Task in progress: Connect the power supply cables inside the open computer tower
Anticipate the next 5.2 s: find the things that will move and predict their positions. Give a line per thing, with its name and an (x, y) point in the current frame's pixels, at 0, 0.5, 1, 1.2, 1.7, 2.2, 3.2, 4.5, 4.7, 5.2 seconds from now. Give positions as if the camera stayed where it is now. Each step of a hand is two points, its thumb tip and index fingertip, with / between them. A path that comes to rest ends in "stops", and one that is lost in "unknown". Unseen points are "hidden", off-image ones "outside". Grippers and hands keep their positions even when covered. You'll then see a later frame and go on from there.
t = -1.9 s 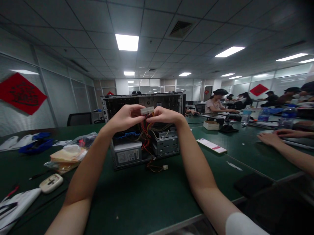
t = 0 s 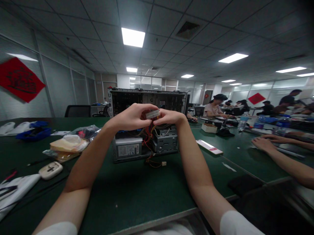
white 24-pin power connector with multicolored wires: (153, 114) (129, 116) (127, 119) (126, 119) (127, 120) (127, 120) (127, 120) (137, 117) (139, 117) (144, 116)
left hand: (152, 123)/(160, 114) (123, 100)/(123, 96) (114, 110)/(111, 114) (116, 122)/(116, 124) (118, 121)/(118, 122) (120, 121)/(119, 122) (120, 121)/(118, 124) (133, 128)/(136, 127) (135, 128)/(134, 128) (145, 122)/(145, 119)
right hand: (153, 126)/(150, 127) (133, 118)/(137, 121) (128, 119)/(131, 120) (127, 119)/(130, 120) (127, 119)/(130, 121) (127, 119)/(129, 121) (128, 119)/(130, 121) (139, 111)/(142, 117) (144, 112)/(149, 120) (143, 109)/(142, 111)

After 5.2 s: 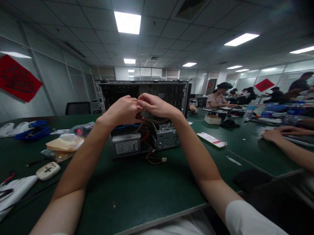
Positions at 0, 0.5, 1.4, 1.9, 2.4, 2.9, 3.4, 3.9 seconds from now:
white 24-pin power connector with multicolored wires: (139, 111) (141, 109) (144, 106) (149, 100) (149, 101) stops
left hand: (141, 118)/(140, 114) (142, 116)/(149, 105) (146, 110)/(158, 99) (148, 111)/(156, 99) (146, 110)/(155, 100) (148, 111)/(156, 101) (147, 113)/(156, 105) (150, 110)/(155, 102)
right hand: (136, 103)/(136, 106) (139, 113)/(129, 97) (149, 104)/(150, 100) (151, 108)/(147, 101) (152, 109)/(147, 100) (152, 109)/(147, 101) (154, 113)/(149, 105) (150, 109)/(146, 102)

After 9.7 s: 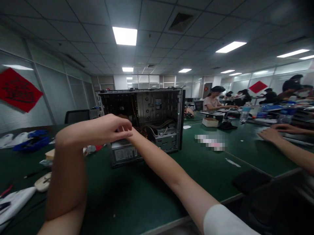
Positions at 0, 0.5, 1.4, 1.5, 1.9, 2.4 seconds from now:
white 24-pin power connector with multicolored wires: hidden (131, 119) (130, 120) (134, 119) (140, 116) (133, 116)
left hand: (132, 134)/(132, 137) (127, 131)/(130, 130) (129, 127)/(138, 113) (131, 131)/(141, 110) (136, 126)/(148, 107) (129, 122)/(140, 106)

